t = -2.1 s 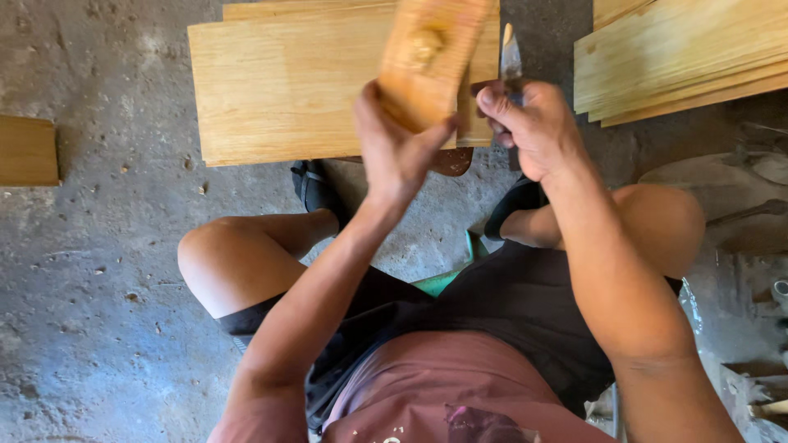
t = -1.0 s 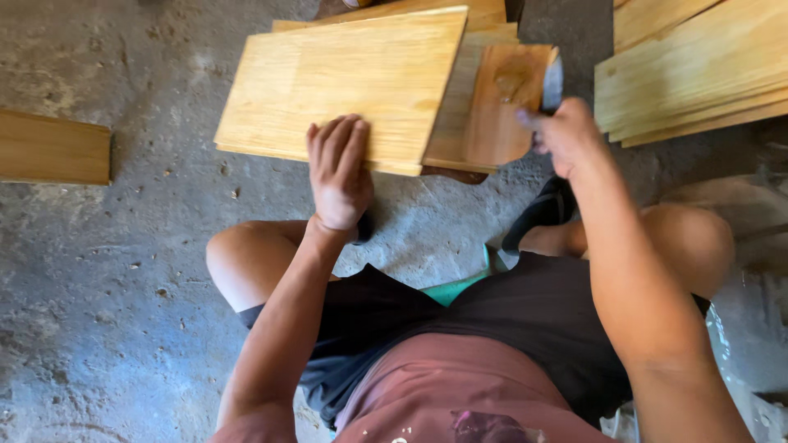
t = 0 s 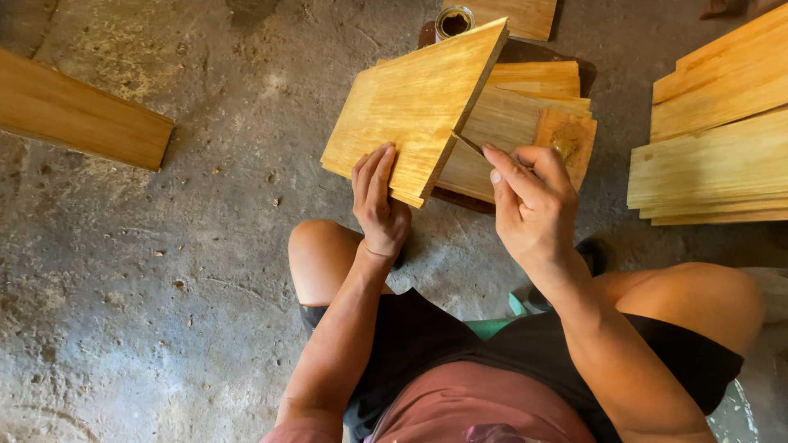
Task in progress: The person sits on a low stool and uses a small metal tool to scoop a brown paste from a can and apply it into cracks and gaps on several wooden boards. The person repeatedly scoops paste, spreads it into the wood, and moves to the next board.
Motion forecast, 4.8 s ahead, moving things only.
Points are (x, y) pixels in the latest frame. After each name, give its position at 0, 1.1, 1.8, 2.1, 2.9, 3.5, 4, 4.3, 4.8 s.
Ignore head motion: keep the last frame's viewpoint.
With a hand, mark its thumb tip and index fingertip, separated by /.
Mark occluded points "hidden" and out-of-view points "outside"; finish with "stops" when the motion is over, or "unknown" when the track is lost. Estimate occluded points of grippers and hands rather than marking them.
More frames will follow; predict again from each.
small metal putty knife: (477, 148) (458, 145) (514, 178) (503, 163) (352, 178) (354, 177) (369, 164) (359, 178) (364, 172)
wide light wooden board: (412, 111) (396, 99) (358, 135) (365, 152) (401, 129) (403, 125) stops
left hand: (387, 185)/(391, 148) (361, 161)/(362, 133) (275, 196)/(286, 178) (316, 205)/(320, 195) (378, 204)/(381, 201) (382, 200)/(384, 199) (382, 200)/(384, 198) (381, 199)/(384, 197) (375, 202)/(378, 198)
right hand: (497, 170)/(488, 147) (494, 156)/(483, 138) (523, 192)/(519, 192) (505, 175)/(503, 173) (371, 176)/(354, 172) (373, 170)/(361, 174) (383, 164)/(367, 164) (381, 177)/(362, 173) (382, 175)/(367, 170)

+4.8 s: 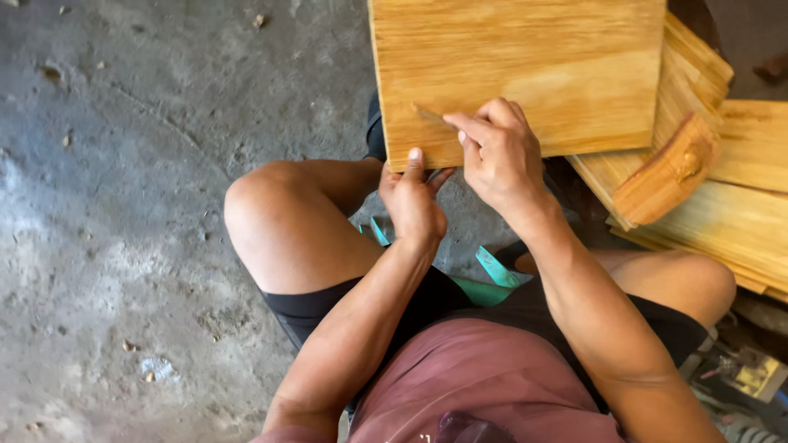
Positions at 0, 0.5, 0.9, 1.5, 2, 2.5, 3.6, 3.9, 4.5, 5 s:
small metal putty knife: (437, 118) (418, 123) (412, 119) (440, 113) (442, 112) (427, 120) (691, 161) (718, 174) (703, 173) (709, 182)
wide light wooden board: (517, 68) (521, 74) (530, 75) (533, 76) (528, 81) (525, 78) (538, 67) (522, 34) (492, 82) (479, 111)
left hand: (416, 150)/(418, 143) (413, 149)/(415, 143) (420, 149)/(423, 144) (421, 150)/(426, 142) (416, 152)/(419, 146) (414, 150)/(418, 144) (443, 114)/(465, 92) (445, 82)/(418, 86) (419, 163)/(418, 155) (421, 148)/(420, 144)
right hand: (460, 135)/(444, 117) (448, 137)/(435, 118) (442, 136)/(431, 114) (469, 136)/(454, 114) (460, 139)/(444, 122) (457, 140)/(446, 117) (687, 191)/(695, 178) (710, 204)/(717, 192) (689, 208)/(698, 194) (700, 216)/(704, 205)

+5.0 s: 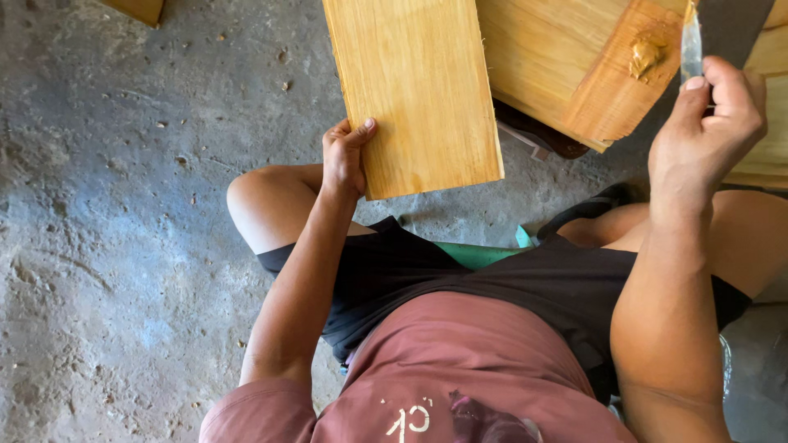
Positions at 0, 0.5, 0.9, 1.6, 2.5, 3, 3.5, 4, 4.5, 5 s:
small metal putty knife: (691, 52) (692, 84) (680, 85) (619, 98) (649, 90) (641, 96) (636, 97) (664, 97) (691, 81) (724, 61)
small wooden palette with brown paste: (628, 76) (628, 76) (628, 76) (628, 76) (619, 71) (623, 73) (619, 80) (619, 78) (610, 71) (610, 71)
wide light wooden board: (415, 76) (430, 58) (428, 52) (432, 47) stops
left hand: (372, 121)/(377, 120) (381, 110)/(386, 107) (377, 101)/(377, 103) (516, 138)/(485, 76) (585, 136)/(550, 94) (586, 139)/(550, 96) (586, 142)/(549, 107) (588, 152)/(548, 89) (588, 127)/(555, 32) outside
right hand: (702, 97)/(697, 81) (706, 111)/(705, 91) (670, 104)/(679, 100) (627, 120)/(634, 104) (657, 127)/(652, 115) (645, 120)/(648, 125) (635, 130)/(651, 103) (656, 131)/(674, 104) (758, 150)/(760, 140) (746, 102)/(743, 89)

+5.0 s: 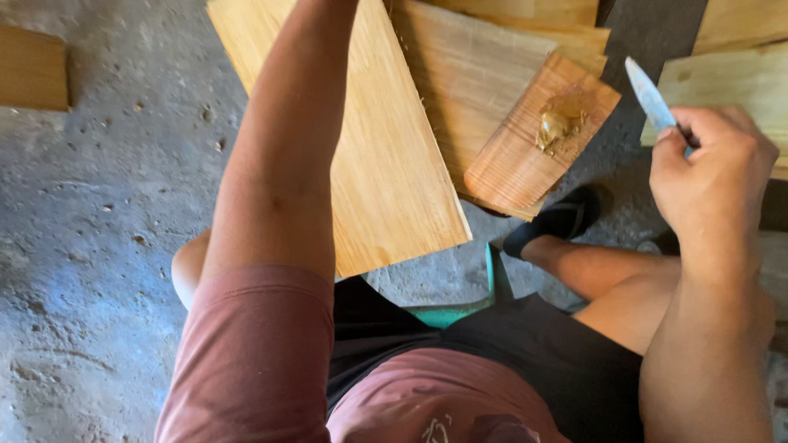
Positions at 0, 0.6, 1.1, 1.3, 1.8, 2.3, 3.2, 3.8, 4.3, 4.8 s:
small metal putty knife: (651, 101) (650, 90) outside outside outside (503, 71) (377, 222) (291, 39) hidden hidden
small open can with yellow label: hidden outside outside (523, 12) outside (491, 142) (301, 240) (198, 144) (193, 138) (226, 157)
left hand: (456, 39)/(419, 13) outside outside outside outside (473, 155)/(473, 78) (352, 236)/(309, 190) (241, 145)/(183, 130) (243, 142)/(183, 122) (262, 147)/(208, 134)
right hand: (681, 143)/(675, 131) (668, 110)/(665, 97) outside (523, 56)/(535, 7) outside (535, 89)/(514, 123) (406, 222)/(408, 223) (323, 50)/(299, 34) (307, 30)/(301, 28) unknown

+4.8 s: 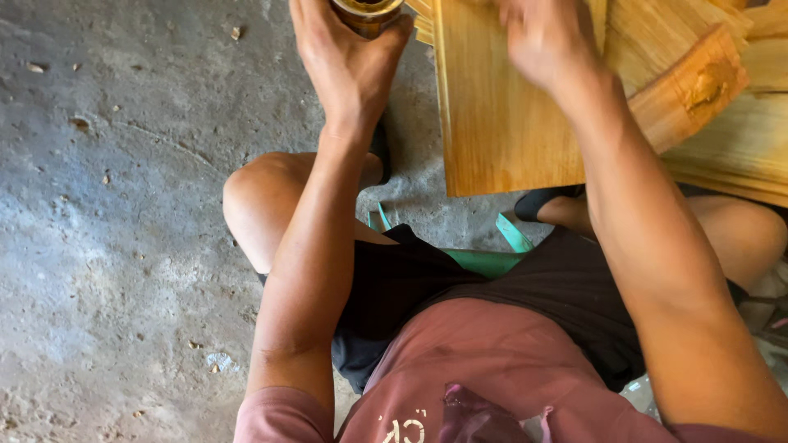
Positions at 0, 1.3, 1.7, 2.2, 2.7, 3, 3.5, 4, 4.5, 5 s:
small metal putty knife: hidden (589, 123) (701, 127) outside (695, 111) (643, 107) outside outside outside outside
wide light wooden board: (511, 80) (511, 80) (493, 63) (509, 28) (514, 33) stops
small open can with yellow label: (367, 12) (592, 192) (688, 198) (773, 185) (641, 203) (547, 122) outside outside outside outside
left hand: (398, 19)/outside (545, 204)/(550, 137) (442, 109)/(428, 108) (540, 75)/(549, 49) (570, 222)/(586, 147) (510, 142)/(516, 76) outside outside outside outside

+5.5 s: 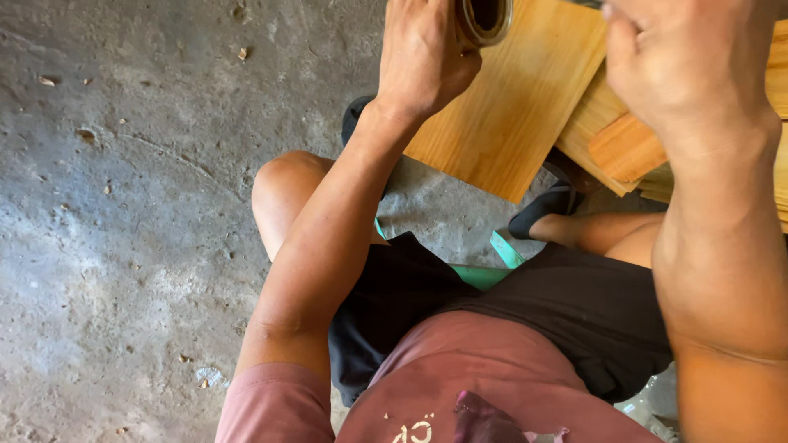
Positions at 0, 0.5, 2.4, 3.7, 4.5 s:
small metal putty knife: (591, 4) (608, 8) (446, 124) outside (550, 18)
small open can with yellow label: outside (455, 8) hidden (481, 28) (483, 28)
right hand: (591, 67)/(568, 60) (630, 45)/(619, 36) (475, 157)/(451, 135) (643, 15)/outside (582, 31)/(580, 37)

